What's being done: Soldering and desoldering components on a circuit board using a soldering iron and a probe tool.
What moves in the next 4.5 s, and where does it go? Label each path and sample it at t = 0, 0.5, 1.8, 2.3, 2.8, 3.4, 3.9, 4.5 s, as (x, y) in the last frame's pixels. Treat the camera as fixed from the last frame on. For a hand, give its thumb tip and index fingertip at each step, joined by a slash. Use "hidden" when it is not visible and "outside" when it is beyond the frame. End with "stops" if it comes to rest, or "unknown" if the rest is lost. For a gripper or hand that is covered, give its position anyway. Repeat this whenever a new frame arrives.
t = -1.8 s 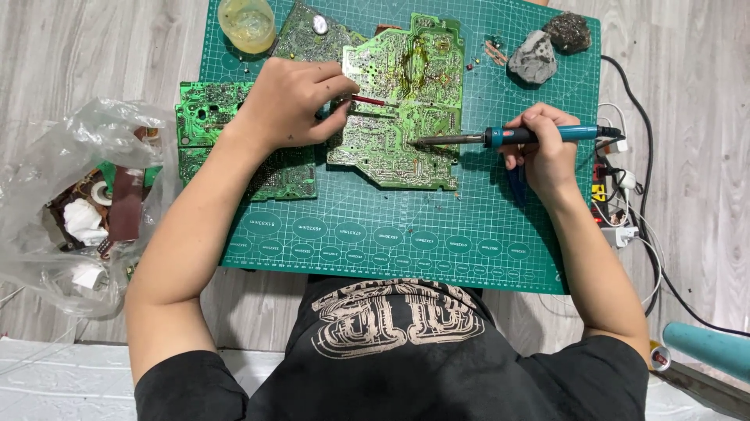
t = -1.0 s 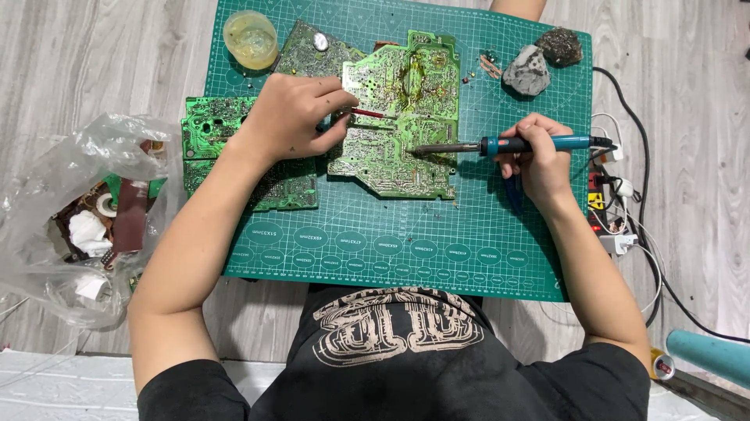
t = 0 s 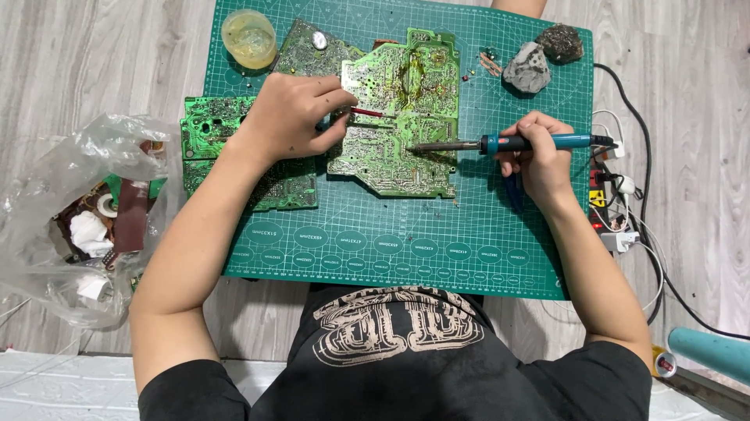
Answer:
right hand: (525, 123)/(517, 135) (525, 123)/(517, 134) (525, 121)/(513, 131) (525, 121)/(513, 131) (524, 120)/(510, 130) (524, 121)/(512, 131) (539, 114)/(519, 126) (530, 118)/(514, 130)

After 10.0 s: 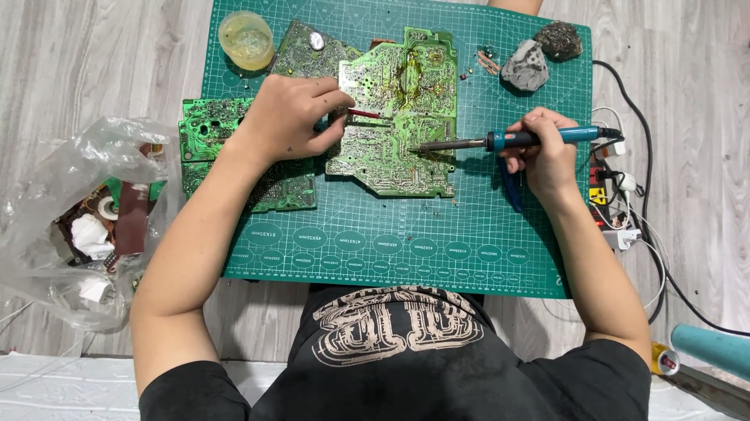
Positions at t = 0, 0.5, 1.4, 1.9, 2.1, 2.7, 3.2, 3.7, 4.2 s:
right hand: (532, 116)/(523, 129) (529, 118)/(524, 130) (532, 116)/(523, 129) (518, 122)/(519, 136) (515, 123)/(516, 138) (516, 124)/(517, 138) (518, 124)/(517, 139) (521, 123)/(520, 136) (525, 122)/(523, 134)

